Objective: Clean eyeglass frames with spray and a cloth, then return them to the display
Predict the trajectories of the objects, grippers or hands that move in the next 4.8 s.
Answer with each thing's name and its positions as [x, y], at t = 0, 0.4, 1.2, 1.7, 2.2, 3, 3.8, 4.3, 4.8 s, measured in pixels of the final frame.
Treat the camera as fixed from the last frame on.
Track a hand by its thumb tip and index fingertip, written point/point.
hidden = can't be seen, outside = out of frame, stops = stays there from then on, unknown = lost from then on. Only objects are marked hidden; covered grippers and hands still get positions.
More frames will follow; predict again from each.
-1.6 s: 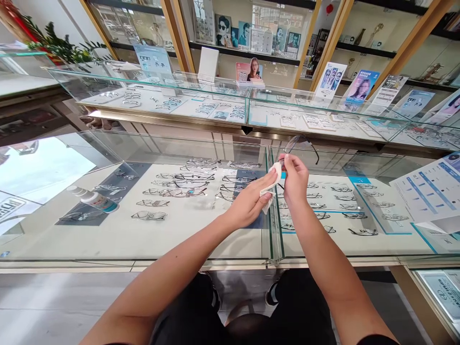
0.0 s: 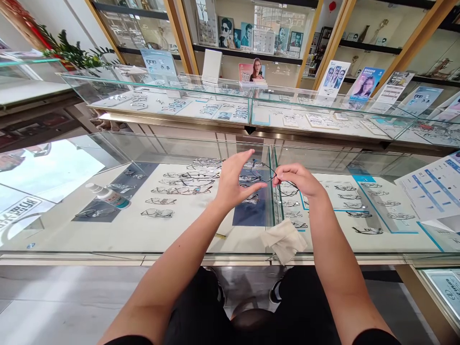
dark-framed eyeglasses: [269, 175] [269, 177] [279, 86] [276, 89] [273, 87] [275, 87] [260, 95] [264, 92] [260, 92]
left hand: [268, 186]/[255, 151] [266, 182]/[255, 159] [265, 105]/[224, 56] [262, 114]/[212, 50] [257, 110]/[220, 59] [259, 112]/[226, 62] [259, 118]/[210, 71] [258, 111]/[212, 64] [252, 106]/[212, 63]
right hand: [276, 175]/[277, 184] [277, 168]/[273, 178] [295, 115]/[327, 68] [301, 115]/[323, 70] [301, 115]/[329, 65] [304, 114]/[331, 63] [294, 117]/[309, 77] [295, 117]/[313, 75] [296, 114]/[315, 70]

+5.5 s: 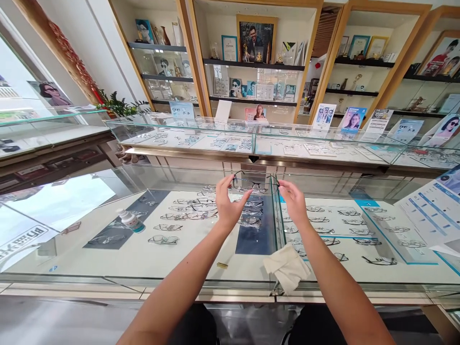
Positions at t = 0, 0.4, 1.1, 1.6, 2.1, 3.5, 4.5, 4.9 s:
dark-framed eyeglasses: [255, 183] [254, 186] [255, 186] [256, 185] [258, 190] [264, 198] [252, 189] [255, 191]
left hand: [250, 189]/[234, 176] [250, 190]/[236, 176] [251, 191]/[239, 176] [250, 191]/[238, 175] [253, 194]/[242, 176] [262, 200]/[262, 202] [248, 191]/[247, 192] [250, 191]/[249, 191]
right hand: [280, 187]/[277, 183] [277, 189]/[273, 185] [277, 189]/[271, 186] [277, 190]/[271, 186] [276, 193]/[272, 192] [267, 197]/[268, 199] [286, 184]/[296, 198] [287, 185]/[296, 198]

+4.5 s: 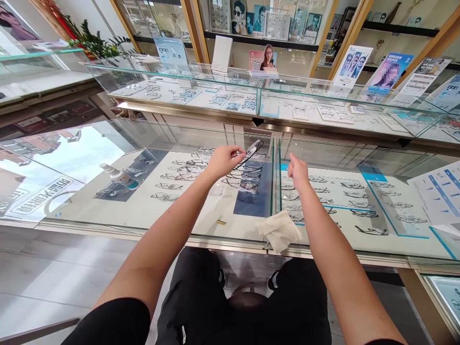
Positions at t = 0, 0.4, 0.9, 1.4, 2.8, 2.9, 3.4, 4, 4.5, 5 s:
dark-framed eyeglasses: [249, 153] [253, 157] [253, 160] [253, 156] [260, 159] [259, 160] [258, 162] [250, 154] [246, 150] [251, 150]
left hand: [244, 155]/[244, 157] [247, 155]/[247, 156] [247, 158]/[249, 159] [247, 156]/[248, 155] [259, 158]/[258, 161] [258, 159]/[258, 162] [259, 161]/[258, 163] [245, 151]/[244, 154] [243, 150]/[241, 150] [248, 156]/[248, 157]
right hand: [289, 150]/[298, 167] [290, 151]/[298, 167] [289, 151]/[296, 167] [292, 150]/[298, 166] [272, 153]/[276, 172] [263, 160]/[269, 171] [262, 165]/[264, 169] [270, 162]/[271, 164] [263, 164]/[263, 172] [254, 172]/[253, 151]

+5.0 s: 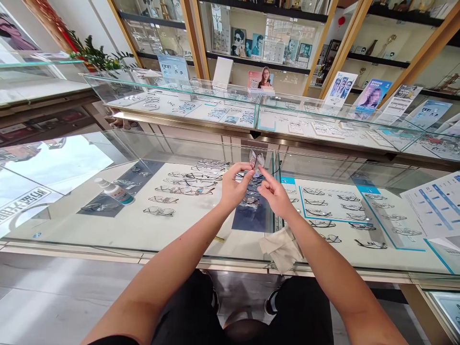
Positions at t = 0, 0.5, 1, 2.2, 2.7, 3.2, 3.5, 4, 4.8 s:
dark-framed eyeglasses: [256, 165] [262, 166] [264, 168] [268, 172] [284, 174] [290, 166] [289, 168] [274, 176] [272, 175]
white spray bottle: [116, 193] [116, 193] [116, 193] [116, 193] [115, 195] [171, 173] [237, 165] [250, 176] [258, 178]
left hand: [253, 171]/[253, 171] [256, 174]/[255, 176] [259, 175]/[258, 178] [199, 177]/[194, 166] [131, 193]/[110, 189] [172, 159]/[179, 177] [230, 140]/[238, 173] [253, 157]/[249, 183] [262, 165]/[255, 188]
right hand: [258, 187]/[256, 166] [276, 174]/[279, 154] [271, 178]/[272, 159] [269, 181]/[267, 179] [280, 177]/[279, 175] [287, 171]/[285, 172] [289, 169]/[286, 172] [275, 176]/[274, 182] [274, 179]/[274, 186]

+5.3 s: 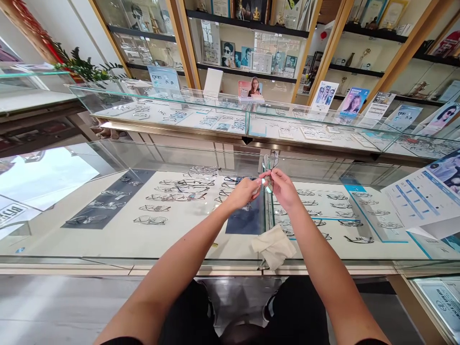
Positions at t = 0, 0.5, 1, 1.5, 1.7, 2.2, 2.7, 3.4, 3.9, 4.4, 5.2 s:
dark-framed eyeglasses: [268, 173] [275, 172] [272, 174] [275, 174] [274, 174] [272, 173] [275, 171] [285, 166] [278, 169] [276, 170] [264, 176]
cream cleaning cloth: [274, 246] [274, 246] [274, 246] [274, 246] [274, 246] [279, 246] [276, 243] [244, 170] [242, 176] stops
white spray bottle: [254, 189] [174, 190] [82, 212] stops
left hand: [263, 179]/[251, 199] [179, 168]/[184, 192] [104, 215]/[88, 210] unknown
right hand: [271, 172]/[269, 177] [276, 170]/[274, 175] [276, 172]/[272, 174] [277, 171]/[273, 174] [278, 171]/[274, 173] [276, 170]/[272, 173] [278, 168]/[274, 171] [286, 166]/[283, 169] [280, 169]/[278, 172] [278, 170]/[277, 174] [268, 177]/[267, 183]

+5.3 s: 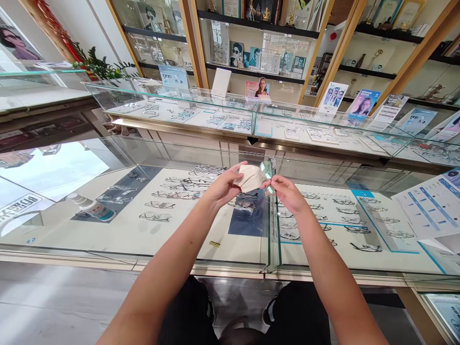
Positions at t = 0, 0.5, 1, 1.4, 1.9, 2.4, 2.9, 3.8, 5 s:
dark-framed eyeglasses: [267, 177] [265, 177] [259, 185] [260, 183] [260, 183] [257, 186] stops
left hand: [244, 176]/[248, 164] [243, 186]/[248, 159] [248, 173]/[244, 166] [245, 171]/[246, 167] [245, 169]/[250, 165] [250, 172]/[248, 170] [258, 178]/[258, 179] [249, 171]/[246, 169] [258, 177]/[256, 179]
right hand: [272, 182]/[271, 187] [270, 183]/[269, 189] [261, 187]/[259, 193] [263, 185]/[261, 191] [261, 185]/[259, 191] [257, 188]/[256, 194] [257, 189]/[257, 195] [262, 185]/[259, 191] [258, 189]/[257, 195]

